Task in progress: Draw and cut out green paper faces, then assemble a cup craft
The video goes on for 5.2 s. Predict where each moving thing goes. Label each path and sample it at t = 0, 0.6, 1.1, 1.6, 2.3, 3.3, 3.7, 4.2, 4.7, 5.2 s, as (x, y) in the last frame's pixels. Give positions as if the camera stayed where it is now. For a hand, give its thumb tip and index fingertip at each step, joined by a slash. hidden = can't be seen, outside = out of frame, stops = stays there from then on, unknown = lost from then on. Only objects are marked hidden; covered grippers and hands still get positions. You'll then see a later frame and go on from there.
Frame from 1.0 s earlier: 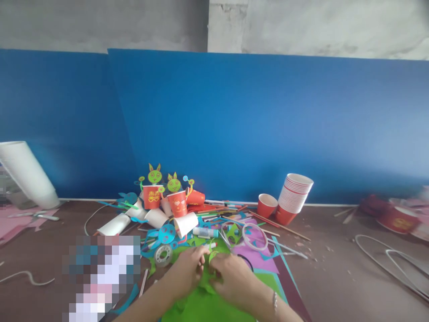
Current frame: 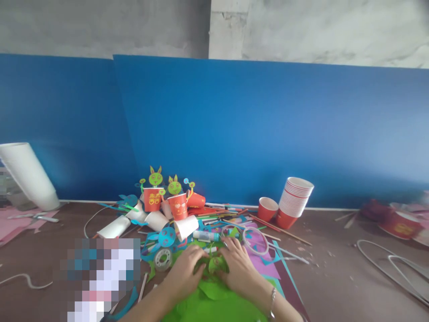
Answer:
black-handled scissors: (237, 266) (237, 266) (233, 259) (233, 254) (214, 250) stops
green paper face cutout: (216, 266) (211, 259) (203, 248) (202, 245) (199, 242) stops
left hand: (202, 265)/(210, 261) (209, 253)/(205, 257) (204, 247)/(198, 250) (202, 243)/(197, 251) (197, 241)/(192, 246) stops
right hand: (220, 272)/(217, 258) (212, 253)/(219, 254) (244, 275)/(240, 263) (247, 265)/(236, 255) (209, 259)/(211, 254) (209, 258)/(211, 256) (209, 259)/(211, 255) (209, 258)/(211, 258) (209, 259)/(212, 261) (209, 258)/(214, 265)

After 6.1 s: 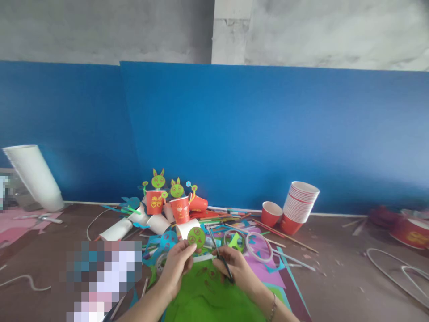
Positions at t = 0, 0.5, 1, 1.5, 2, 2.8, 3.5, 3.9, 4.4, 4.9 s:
black-handled scissors: (219, 256) (221, 257) (215, 259) (215, 259) (217, 259) (217, 259) (217, 260) (217, 260) (218, 260) (228, 258)
green paper face cutout: (196, 239) (198, 240) (202, 247) (200, 247) (200, 246) (199, 245) (199, 245) (199, 245) (198, 245) (203, 283)
left hand: (198, 244)/(196, 252) (199, 242)/(198, 254) (203, 249)/(201, 257) (204, 249)/(201, 257) (203, 249)/(200, 256) (203, 248)/(199, 255) (202, 248)/(199, 256) (202, 248)/(199, 256) (201, 247)/(197, 256) (202, 286)/(198, 277)
right hand: (211, 261)/(213, 259) (212, 262)/(218, 254) (208, 268)/(208, 264) (208, 267)/(209, 264) (208, 268)/(211, 267) (208, 265)/(213, 267) (209, 266)/(213, 268) (208, 266)/(213, 270) (209, 265)/(213, 268) (234, 266)/(232, 256)

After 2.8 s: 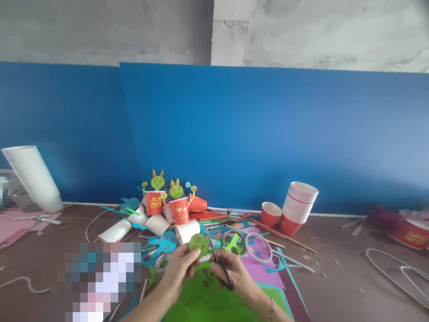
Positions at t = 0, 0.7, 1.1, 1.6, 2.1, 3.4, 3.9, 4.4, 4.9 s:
black-handled scissors: (217, 260) (216, 261) (216, 261) (217, 261) (228, 259) (226, 263) stops
green paper face cutout: (198, 246) (198, 246) (198, 246) (198, 246) (203, 285) (200, 299) stops
thin white tape roll: (259, 249) (259, 249) (259, 249) (259, 249) (259, 249) (257, 244) (255, 231) (217, 244) (217, 248)
left hand: (202, 249)/(199, 256) (202, 249)/(199, 257) (202, 249)/(198, 257) (201, 248)/(197, 257) (202, 287)/(197, 278) (197, 274)/(200, 276) (194, 271)/(203, 273) (204, 263)/(209, 238) (204, 258)/(212, 249)
right hand: (207, 266)/(212, 268) (208, 267)/(212, 269) (208, 267)/(212, 271) (208, 266)/(212, 269) (234, 267)/(232, 256) (254, 252)/(251, 247) (249, 235)/(246, 235) (216, 254)/(217, 260) (214, 261)/(213, 269)

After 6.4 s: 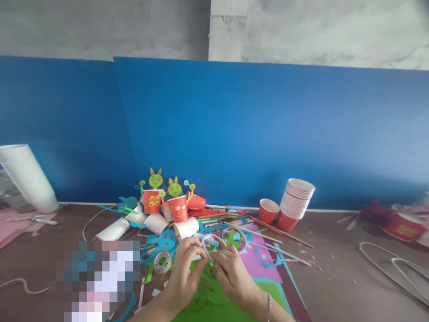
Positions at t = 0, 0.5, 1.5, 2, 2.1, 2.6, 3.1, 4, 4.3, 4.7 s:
thin white tape roll: (214, 248) (212, 249) (214, 248) (226, 234) (237, 220) (262, 249) stops
left hand: (204, 258)/(205, 262) (201, 260)/(205, 264) (200, 263)/(205, 267) (183, 242)/(185, 245) (180, 233)/(181, 236) (208, 257)/(208, 260) (207, 259)/(209, 260) (163, 217)/(165, 208) (177, 207)/(180, 194) (178, 209)/(184, 206)
right hand: (214, 260)/(211, 270) (213, 260)/(210, 272) (214, 264)/(211, 274) (231, 237)/(226, 252) (239, 225)/(232, 223) (232, 242)/(226, 239) (217, 256)/(214, 261) (227, 243)/(223, 236) stops

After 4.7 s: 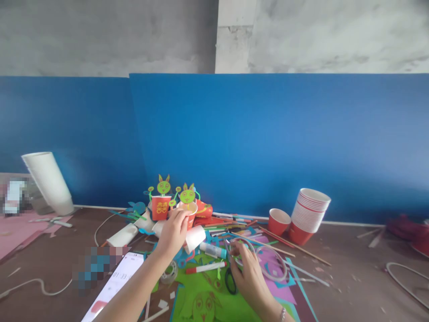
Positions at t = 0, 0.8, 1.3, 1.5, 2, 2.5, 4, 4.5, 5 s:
left hand: (185, 217)/(191, 214) (191, 248)/(195, 228) (183, 244)/(193, 229) (184, 244)/(192, 229) (189, 238)/(195, 233) (218, 266)/(222, 255) (227, 299)/(235, 291) stops
right hand: (234, 258)/(230, 246) (242, 244)/(243, 247) (245, 241)/(247, 242) (242, 243)/(244, 244) (234, 249)/(235, 255) (229, 260)/(228, 264) (250, 271)/(243, 273) (248, 271)/(243, 267) (283, 224)/(277, 223)

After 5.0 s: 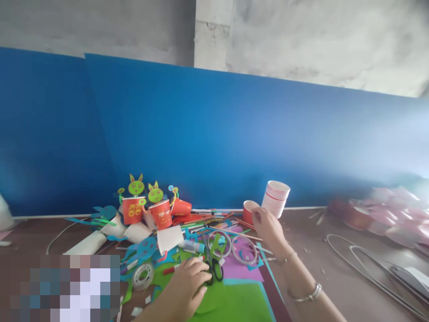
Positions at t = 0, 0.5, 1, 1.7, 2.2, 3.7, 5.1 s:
black-handled scissors: (211, 263) (211, 263) (211, 263) (211, 263) (208, 266) (207, 247) (199, 242)
red paper cup with gold print: (251, 212) (250, 211) (241, 204) (184, 244) (183, 248) (184, 258) (178, 249)
left hand: (203, 289)/(215, 281) (210, 289)/(214, 294) (202, 275)/(210, 270) (191, 248)/(185, 234) (186, 248)/(190, 241) (180, 250)/(189, 249) (173, 244)/(184, 234)
right hand: (255, 214)/(250, 214) (249, 215)/(246, 205) (245, 209)/(241, 208) (216, 248)/(210, 249) (221, 267)/(208, 253) (203, 253)/(201, 250) (225, 280)/(223, 286)

